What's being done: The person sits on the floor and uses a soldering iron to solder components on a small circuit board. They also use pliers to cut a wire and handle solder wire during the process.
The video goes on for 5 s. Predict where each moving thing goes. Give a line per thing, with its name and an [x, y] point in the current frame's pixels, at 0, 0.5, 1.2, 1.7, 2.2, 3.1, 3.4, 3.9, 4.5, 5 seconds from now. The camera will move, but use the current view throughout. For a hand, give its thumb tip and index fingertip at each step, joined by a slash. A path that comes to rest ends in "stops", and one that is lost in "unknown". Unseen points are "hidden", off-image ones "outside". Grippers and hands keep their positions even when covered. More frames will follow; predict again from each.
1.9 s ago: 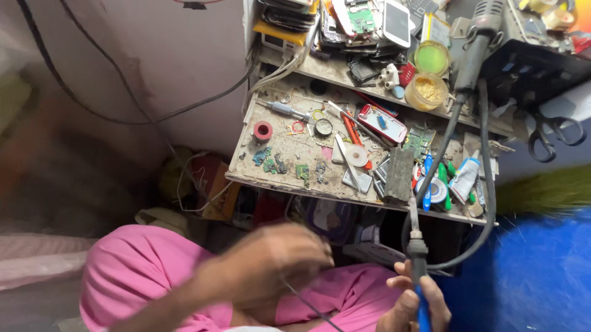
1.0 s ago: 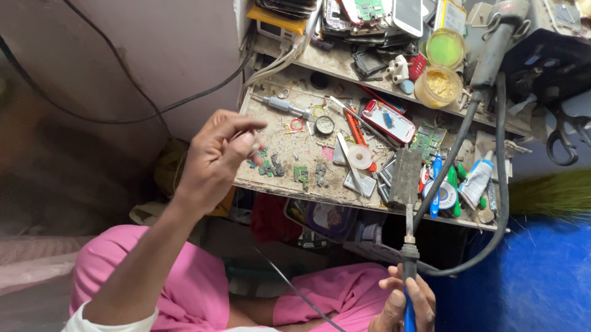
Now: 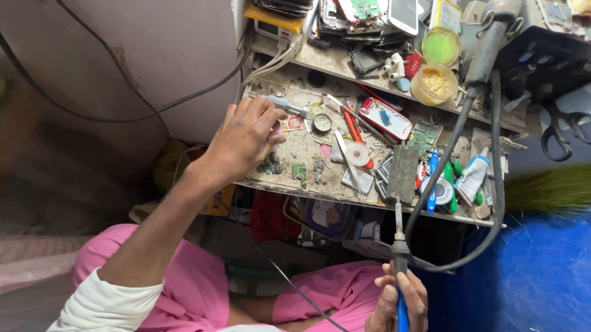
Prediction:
blue-handled soldering iron: [401, 262] [400, 263] [412, 272] [415, 261] [371, 235] [338, 222] [312, 218] [303, 216] [269, 229] [241, 221]
black-handled scissors: [561, 125] [561, 125] [561, 125] [561, 125] [561, 125] [561, 125] [561, 125] [561, 125] [574, 116] [572, 119]
white desoldering wick spool: [356, 154] [356, 154] hidden hidden hidden [285, 252] [275, 259] hidden hidden hidden
left hand: [283, 139]/[283, 119] [280, 155]/[278, 138] [368, 146]/[361, 143] [343, 203]/[336, 200] [319, 259]/[323, 239] [302, 256]/[310, 254] [295, 268]/[299, 266] [278, 278]/[286, 274] [252, 286]/[259, 280] [244, 264]/[246, 264]
right hand: [392, 290]/[400, 275] [389, 289]/[397, 276] [399, 293]/[405, 283] [390, 278]/[401, 269] [346, 254]/[363, 248] [323, 255]/[330, 220] [309, 254]/[303, 221] [424, 230]/[420, 220] [561, 105]/outside [555, 122]/[589, 91]

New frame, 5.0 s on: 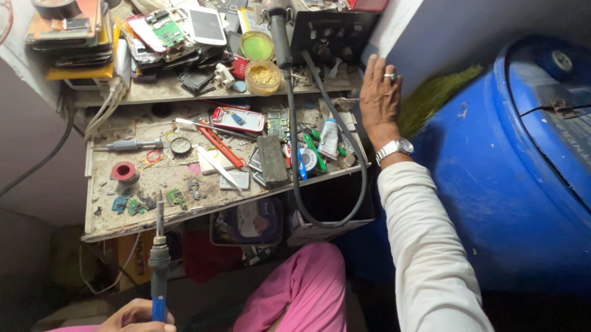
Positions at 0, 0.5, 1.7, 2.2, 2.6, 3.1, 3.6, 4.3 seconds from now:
blue-handled soldering iron: [159, 275] [162, 261] [117, 231] [111, 230] [134, 239] [139, 241] [142, 242] [114, 227]
black-handled scissors: [376, 68] [377, 71] outside [247, 308] [209, 321] [207, 313] [207, 314] [236, 290]
left hand: [179, 315]/[184, 314] [173, 323]/[180, 311] [152, 277]/[151, 262] [152, 277]/[146, 262] [162, 282]/[156, 269] [165, 284]/[161, 271] [167, 284]/[161, 270] [148, 306]/[144, 287]
right hand: [371, 74]/[377, 45] [368, 67]/[383, 56] [309, 310]/[304, 299] outside/[248, 300] outside/[208, 306] outside/[204, 303] outside/[204, 305] [251, 311]/[246, 278]

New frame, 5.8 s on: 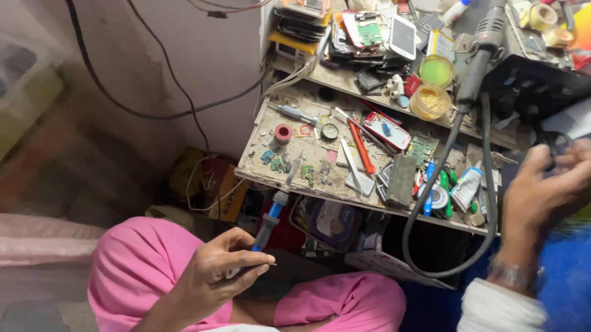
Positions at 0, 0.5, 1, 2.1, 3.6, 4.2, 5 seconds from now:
blue-handled soldering iron: [270, 219] [316, 258] [350, 241] [381, 197] [367, 164] [385, 229] [375, 239]
white desoldering wick spool: [231, 273] [271, 301] hidden hidden hidden hidden hidden
left hand: [263, 273]/[270, 258] [298, 310]/[306, 298] [299, 257]/[302, 244] [322, 136]/[319, 135] [317, 135]/[315, 133] [299, 169]/[294, 165] [298, 195]/[297, 187]
right hand: [541, 145]/[573, 142] [296, 286]/[301, 262] [324, 259]/[333, 247] [381, 214]/[394, 186] [366, 161]/[369, 154] [395, 231]/[394, 216] [386, 243]/[382, 231]

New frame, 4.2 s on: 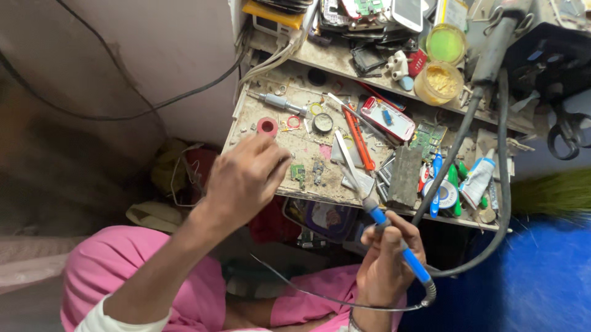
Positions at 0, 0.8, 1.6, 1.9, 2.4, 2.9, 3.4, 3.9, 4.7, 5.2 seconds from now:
blue-handled soldering iron: [385, 226] [374, 236] [342, 223] [345, 220] [339, 212] [334, 209] [373, 233] [363, 212] [346, 231] [347, 233]
left hand: [287, 165]/[282, 160] [288, 194]/[286, 185] [333, 246]/[343, 249] [333, 266]/[342, 265] [330, 256]/[340, 255] [316, 229]/[331, 228] [330, 248]/[337, 248] [295, 179]/[293, 172] [299, 187]/[296, 180] [298, 186]/[295, 178]
right hand: [397, 229]/[394, 210] [386, 241]/[382, 226] [350, 266]/[364, 238] [359, 255]/[371, 245] [352, 258]/[366, 241] [347, 265]/[363, 242] [381, 252]/[385, 230] [365, 218]/[369, 201] [342, 227]/[346, 223] [344, 227]/[346, 221]

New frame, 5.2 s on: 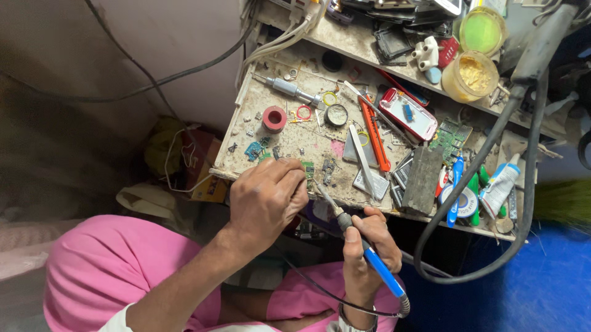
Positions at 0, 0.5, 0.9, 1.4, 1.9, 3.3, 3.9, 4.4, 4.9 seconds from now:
right hand: [351, 228]/[354, 222] [346, 228]/[350, 221] [347, 228]/[351, 223] [341, 229]/[348, 223] [342, 228]/[348, 224] [339, 229]/[348, 226] [341, 229]/[348, 225] [358, 231]/[362, 222] [343, 228]/[349, 222]

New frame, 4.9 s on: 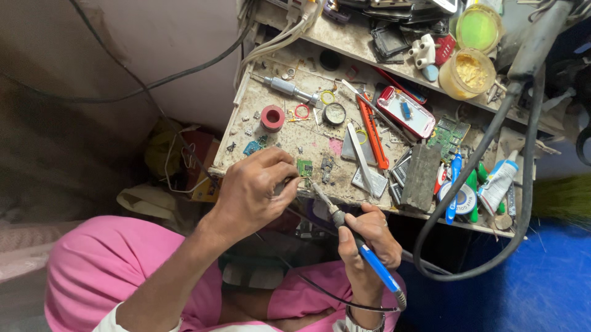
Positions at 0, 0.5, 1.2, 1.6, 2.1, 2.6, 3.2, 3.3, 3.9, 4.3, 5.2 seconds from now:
blue-handled soldering iron: [348, 231] [350, 230] [350, 230] [349, 230] [351, 230] [366, 231] [352, 230] stops
left hand: [298, 180]/[293, 175] [298, 182]/[291, 176] [297, 185]/[297, 172] [294, 192]/[297, 174] [296, 185]/[296, 174] [295, 179]/[294, 170] [297, 180]/[293, 173] [297, 180]/[293, 173] [297, 182]/[293, 175] stops
right hand: [342, 225]/[347, 219] [345, 223]/[349, 215] [347, 221]/[350, 217] [346, 222]/[350, 219] [347, 221]/[351, 220] [366, 225]/[369, 215] [348, 222]/[352, 216] stops

